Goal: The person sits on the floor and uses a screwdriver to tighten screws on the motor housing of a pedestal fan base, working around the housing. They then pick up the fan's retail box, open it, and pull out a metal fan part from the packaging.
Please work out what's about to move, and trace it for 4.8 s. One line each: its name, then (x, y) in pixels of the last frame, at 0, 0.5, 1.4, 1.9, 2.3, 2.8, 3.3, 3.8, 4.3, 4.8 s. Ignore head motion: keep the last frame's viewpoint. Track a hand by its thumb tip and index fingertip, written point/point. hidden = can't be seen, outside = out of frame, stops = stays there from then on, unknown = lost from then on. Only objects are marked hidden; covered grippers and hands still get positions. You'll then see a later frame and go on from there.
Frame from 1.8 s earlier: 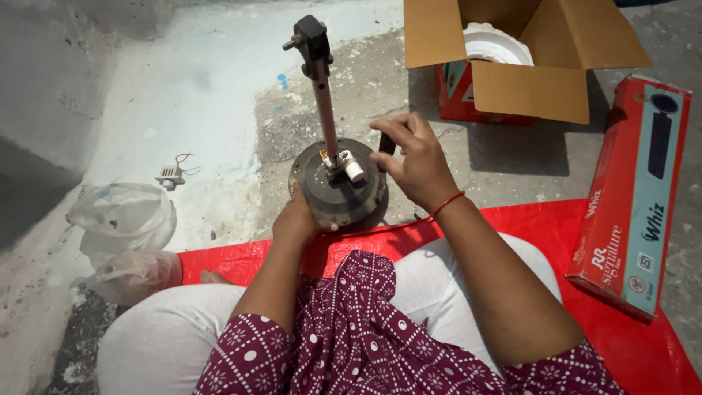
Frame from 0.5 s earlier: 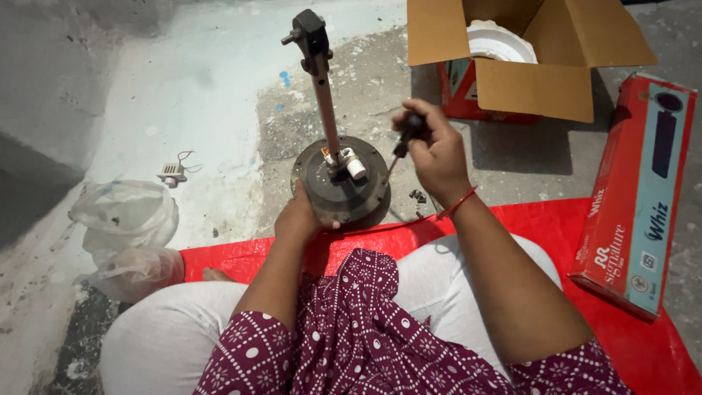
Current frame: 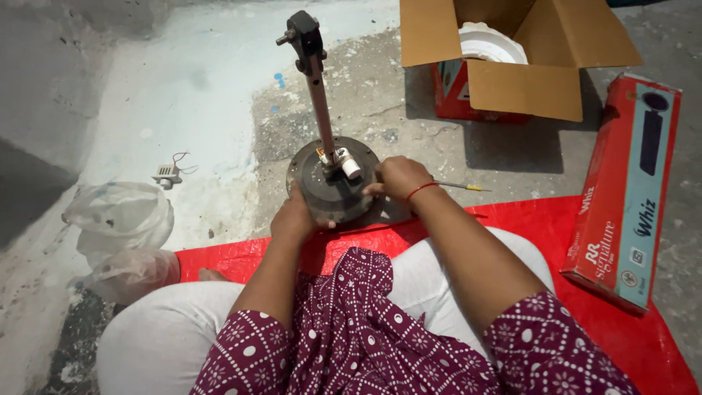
black-handled screwdriver: (437, 182) (462, 198) (438, 208) (471, 190) stops
long red and light blue Whiz box: (625, 189) (625, 189) (625, 189) (625, 189) (625, 189) (620, 176) (600, 159) (586, 141) (537, 159) (478, 157)
left hand: (333, 229)/(287, 179) (332, 229)/(288, 178) (334, 225)/(287, 178) (368, 206)/(342, 161) (590, 197)/(548, 172) (574, 206)/(541, 166) (574, 196)/(540, 162) (551, 151)/(533, 153) (425, 146)/(432, 141) (293, 165)/(327, 160)
right hand: (368, 196)/(384, 187) (390, 184)/(386, 179) (441, 198)/(442, 188) (481, 165)/(496, 150) (593, 223)/(642, 228) (593, 247)/(607, 263) (580, 212)/(575, 209) (557, 159)/(546, 154) (633, 160)/(606, 149) (581, 156)/(570, 148)

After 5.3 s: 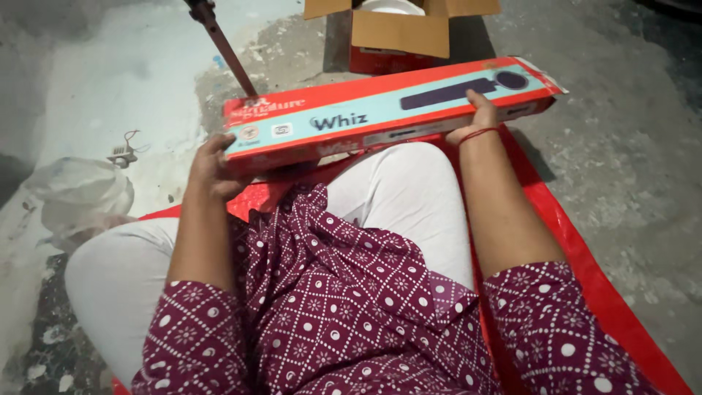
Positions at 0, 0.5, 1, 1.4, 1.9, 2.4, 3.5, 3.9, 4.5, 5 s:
long red and light blue Whiz box: (384, 112) (254, 123) (197, 153) (202, 150) (209, 138) (203, 114) (196, 107) (197, 109) (201, 104) (197, 101)
left hand: (227, 134)/(246, 132) (137, 151)/(152, 148) (167, 159)/(173, 157) (165, 160)/(175, 156) (183, 149)/(193, 146) (201, 121)/(206, 116) (250, 140)/(210, 130) (248, 143)/(203, 135) (240, 137)/(217, 143) (233, 131)/(207, 140)
right hand: (470, 88)/(460, 85) (328, 103)/(319, 102) (314, 129)/(302, 130) (351, 110)/(345, 107) (337, 133)/(332, 122) (262, 159)/(274, 155) (265, 150)/(268, 142) (280, 173)/(285, 168) (279, 123)/(273, 133) (276, 134)/(276, 142)

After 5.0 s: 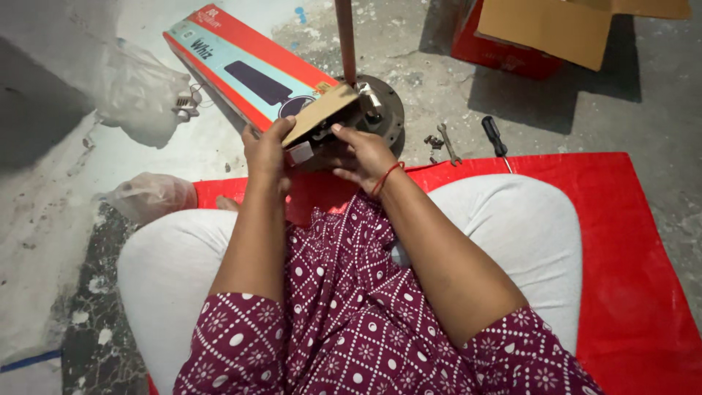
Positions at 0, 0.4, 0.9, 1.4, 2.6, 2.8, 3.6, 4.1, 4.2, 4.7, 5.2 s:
long red and light blue Whiz box: (250, 75) (247, 77) (250, 75) (241, 73) (235, 76) (238, 76) (240, 74) (241, 72) (241, 70) (213, 57) (215, 59)
left hand: (288, 119)/(256, 120) (291, 119)/(263, 118) (291, 122)/(268, 117) (286, 125)/(261, 121) (280, 117)/(251, 122) (286, 113)/(256, 113) (314, 129)/(243, 104) (312, 125)/(239, 105) (311, 124)/(239, 104) (274, 111)/(227, 95) (275, 113)/(230, 92)
right hand: (338, 128)/(336, 137) (316, 158)/(319, 156) (290, 171)/(302, 157) (288, 160)/(294, 155) (359, 120)/(368, 107) (327, 137)/(341, 119) (317, 135)/(333, 122) (317, 149)/(348, 135) (317, 151)/(349, 141) (348, 184)/(380, 156) (375, 122)/(378, 125)

